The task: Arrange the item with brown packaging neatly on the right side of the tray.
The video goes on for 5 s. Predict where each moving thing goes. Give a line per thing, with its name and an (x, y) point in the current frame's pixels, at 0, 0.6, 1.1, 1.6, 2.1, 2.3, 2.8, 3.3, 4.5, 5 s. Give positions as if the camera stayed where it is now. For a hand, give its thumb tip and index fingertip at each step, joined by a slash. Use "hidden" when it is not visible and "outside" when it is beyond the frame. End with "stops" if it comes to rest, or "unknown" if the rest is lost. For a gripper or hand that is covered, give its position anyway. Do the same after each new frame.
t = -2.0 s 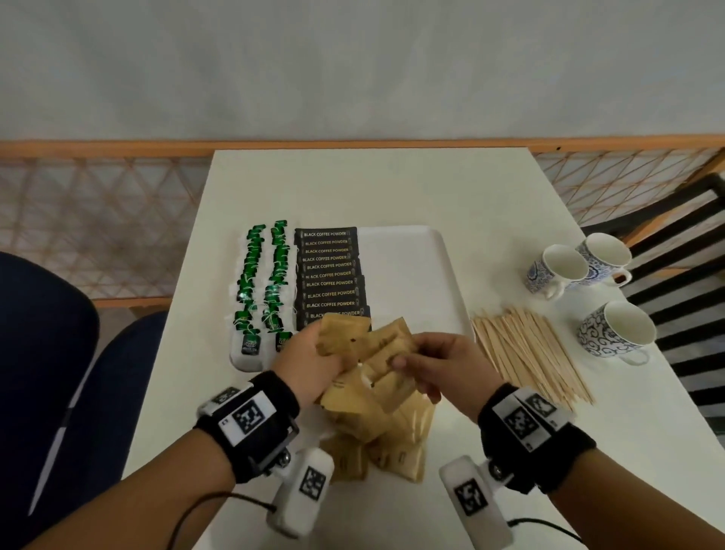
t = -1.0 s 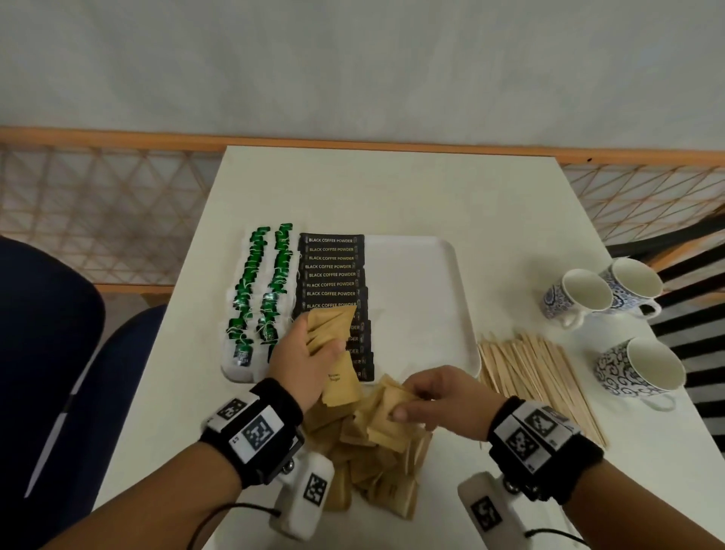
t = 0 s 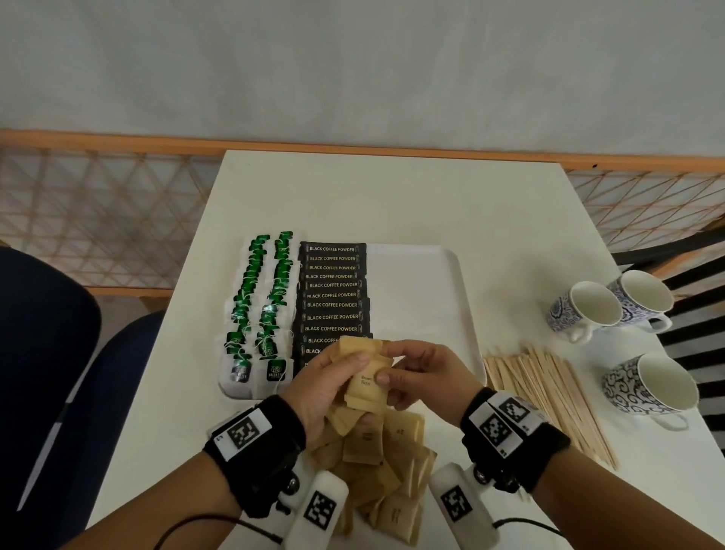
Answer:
first bunch of brown packets: (356, 369) (344, 318) (341, 281) (345, 282) (349, 289) (349, 290) (358, 291) (358, 291) (345, 286) (346, 282)
brown sugar packet: (369, 383) (388, 294) (380, 241) (377, 242) (375, 229) stops
brown sugar packet: hidden hidden hidden hidden (375, 236) (403, 231) (402, 238) (399, 237) (398, 222) (398, 222)
brown sugar packet: hidden hidden hidden hidden hidden hidden hidden hidden (375, 251) (374, 235)
left hand: (371, 354)/(381, 344) (355, 307)/(355, 295) (344, 270)/(349, 266) (360, 276)/(354, 269) (371, 277)/(363, 274) (357, 282)/(358, 274) (365, 281)/(366, 276) (371, 282)/(366, 279) (353, 293)/(348, 273) (357, 281)/(349, 268)
right hand: (377, 376)/(374, 361) (396, 302)/(398, 303) (390, 246)/(389, 250) (383, 247)/(391, 251) (381, 262)/(379, 266) (411, 249)/(407, 252) (412, 252)/(418, 260) (412, 243)/(415, 250) (384, 261)/(394, 269) (370, 268)/(370, 279)

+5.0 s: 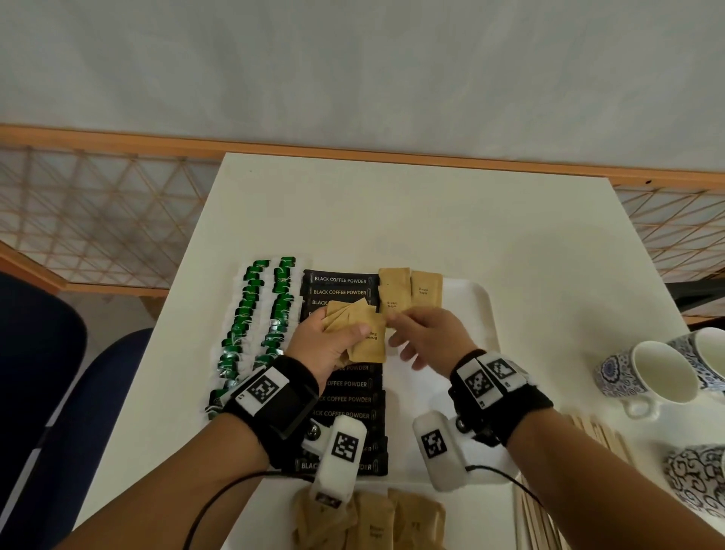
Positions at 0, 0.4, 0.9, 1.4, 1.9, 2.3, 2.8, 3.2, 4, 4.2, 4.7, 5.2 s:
first bunch of brown packets: (356, 329) (347, 326) (355, 322) (357, 326) (361, 325) (367, 324) (351, 321) (348, 314) (350, 320) (348, 320) (351, 319) (366, 338)
brown sugar packet: hidden (388, 324) (388, 335) (435, 304) (429, 304) (428, 300) (427, 294) stops
brown sugar packet: hidden hidden hidden hidden hidden hidden (388, 335) (385, 350) (395, 323) (395, 323) (395, 321) (396, 307)
left hand: (370, 329)/(360, 311) (355, 320)/(356, 307) (378, 338)/(366, 315) (362, 344)/(365, 312) (370, 336)/(365, 306) (379, 334)/(367, 309) (375, 334)/(362, 309) (356, 314)/(357, 303) (353, 309)/(352, 321) (348, 311)/(348, 322) (351, 311)/(353, 323) (376, 312)/(373, 325)
right hand: (386, 314)/(385, 325) (400, 324)/(393, 315) (387, 337)/(392, 338) (450, 295)/(440, 292) (438, 292)/(438, 290) (397, 304)/(399, 300) (397, 327)/(399, 309) (394, 335)/(393, 340) (411, 327)/(415, 323) (406, 336)/(413, 327) (399, 335)/(402, 324) (402, 324)/(406, 322)

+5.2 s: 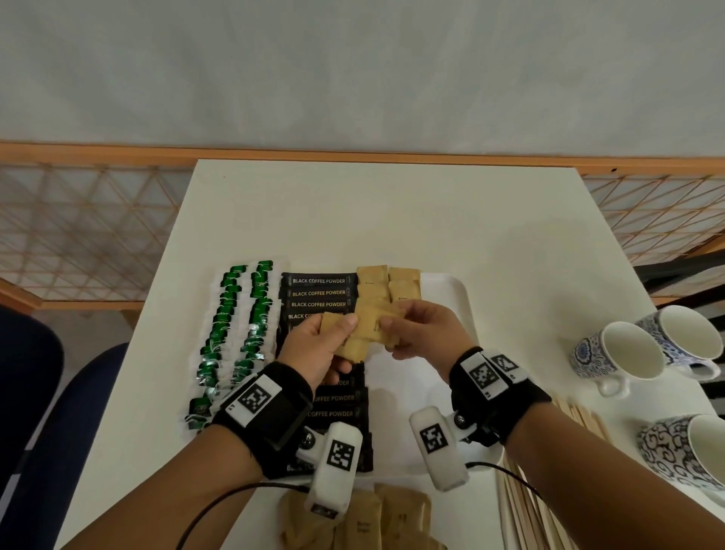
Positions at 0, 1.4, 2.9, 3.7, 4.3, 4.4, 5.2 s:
first bunch of brown packets: (346, 337) (374, 341) hidden hidden hidden hidden hidden
brown sugar packet: (376, 323) (411, 315) (409, 303) stops
brown sugar packet: hidden hidden (337, 323) (342, 325) (386, 334) (398, 334) (411, 332)
left hand: (354, 310)/(353, 323) (374, 332)/(378, 327) (324, 324)/(332, 311) (331, 326)/(326, 309) (374, 331)/(368, 309) (377, 331)/(375, 314) (372, 346)/(375, 331)
right hand: (380, 321)/(385, 318) (420, 312)/(425, 308) (401, 317)/(399, 321) (390, 318)/(393, 323) (396, 322)/(391, 321) (408, 327)/(406, 326) (420, 323)/(439, 320)

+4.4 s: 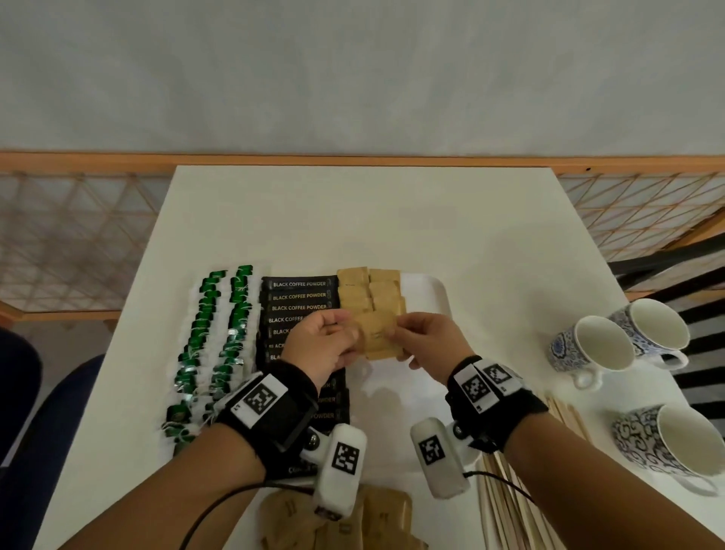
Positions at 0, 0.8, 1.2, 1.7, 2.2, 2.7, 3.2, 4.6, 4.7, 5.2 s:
second bunch of brown packets: hidden hidden hidden hidden (312, 547) (327, 529) (309, 520) (318, 453) (317, 451) (315, 426)
brown sugar packet: (377, 335) (391, 333) (393, 325) stops
brown sugar packet: hidden hidden hidden hidden hidden hidden (387, 517) (385, 459) (383, 460) (364, 462)
left hand: (356, 332)/(353, 315) (351, 348)/(354, 332) (351, 337)/(353, 321) (341, 361)/(344, 354) outside/(315, 509) outside/(333, 496) (314, 521)/(320, 515) (325, 454)/(321, 439) (324, 454)/(320, 438) (328, 430)/(326, 421)
right hand: (387, 327)/(385, 326) (400, 323)/(419, 320) (385, 349)/(414, 316) (390, 349)/(403, 329) outside/(409, 487) outside/(363, 517) (396, 533)/(397, 510) (379, 459)/(375, 450) (389, 446)/(376, 461) (376, 453)/(375, 451)

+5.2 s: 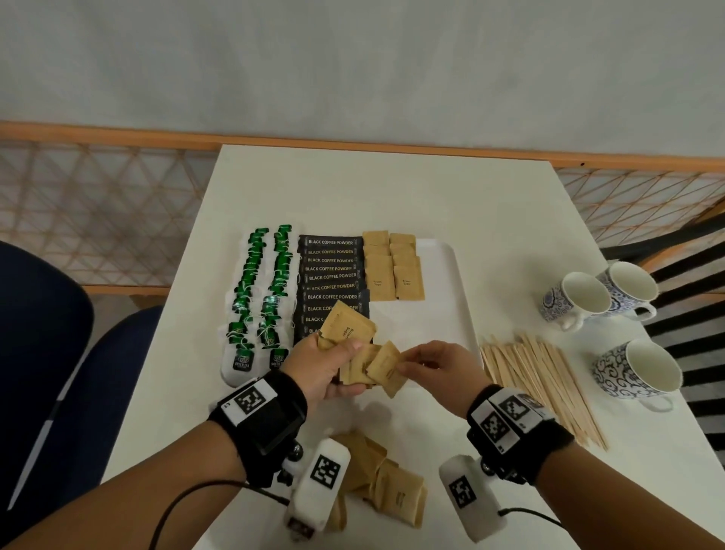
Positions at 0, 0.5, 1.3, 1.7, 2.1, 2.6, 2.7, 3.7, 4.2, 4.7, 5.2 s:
second bunch of brown packets: (349, 338) (333, 309) (343, 305) (347, 309) (342, 300) (336, 300) (337, 301) (352, 305) (358, 308) (357, 300) (366, 308)
brown sugar packet: (387, 367) (387, 294) (399, 307) (417, 306) (401, 294) (383, 293) (382, 292) (384, 283) stops
brown sugar packet: hidden hidden hidden hidden hidden hidden hidden (380, 315) (417, 298) (412, 294) (411, 284)
left hand: (360, 339)/(357, 337) (338, 304)/(334, 303) (347, 303)/(344, 302) (351, 305)/(349, 306) (345, 297)/(342, 298) (341, 294)/(338, 294) (342, 295)/(340, 296) (369, 308)/(363, 304) (366, 302)/(369, 306) (361, 294)/(360, 297) (374, 307)/(367, 305)
right hand: (398, 361)/(396, 360) (398, 292)/(397, 295) (413, 301)/(402, 293) (420, 313)/(408, 312) (413, 283)/(410, 283) (390, 282)/(396, 286) (391, 281)/(397, 286) (400, 326)/(384, 301) (427, 295)/(427, 296) (424, 283)/(425, 289) (404, 285)/(401, 292)

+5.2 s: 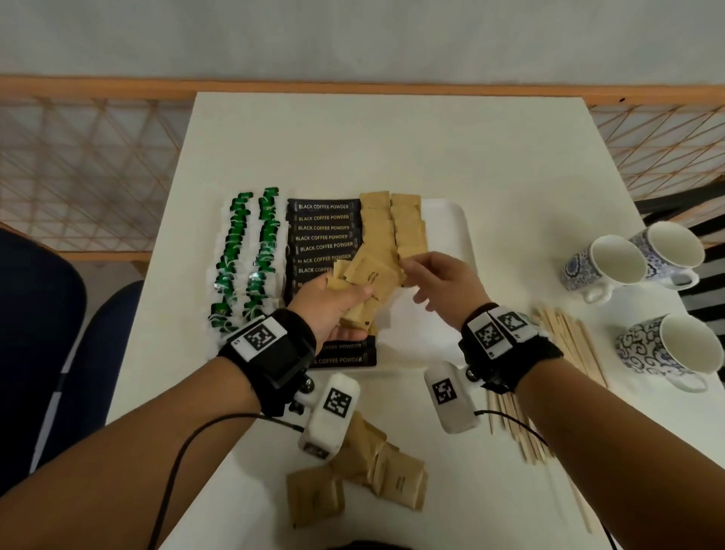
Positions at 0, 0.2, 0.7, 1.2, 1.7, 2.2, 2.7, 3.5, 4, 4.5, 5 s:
second bunch of brown packets: (362, 286) (358, 303) (358, 296) (351, 297) (328, 286) (330, 284) (334, 277) (350, 293) (359, 299) (350, 297) (348, 290)
brown sugar packet: hidden hidden (375, 331) (391, 318) (392, 292) (381, 279) hidden hidden (385, 281) stops
brown sugar packet: hidden hidden hidden hidden hidden hidden (357, 291) (399, 278) (394, 299) (425, 278) (417, 284)
left hand: (372, 286)/(364, 282) (375, 302)/(370, 290) (370, 292)/(381, 291) (371, 315)/(362, 288) (328, 284)/(333, 274) (330, 287)/(336, 270) (351, 288)/(346, 269) (350, 291)/(352, 273) (369, 305)/(369, 284) (355, 302)/(354, 283) (352, 293)/(352, 274)
right hand: (406, 259)/(403, 266) (400, 263)/(383, 276) (374, 315)/(388, 294) (397, 311)/(400, 302) (402, 273)/(399, 272) (389, 263)/(387, 253) (359, 291)/(364, 277) (413, 283)/(412, 266) (396, 317)/(381, 289) (438, 276)/(433, 273) (428, 280)/(431, 277)

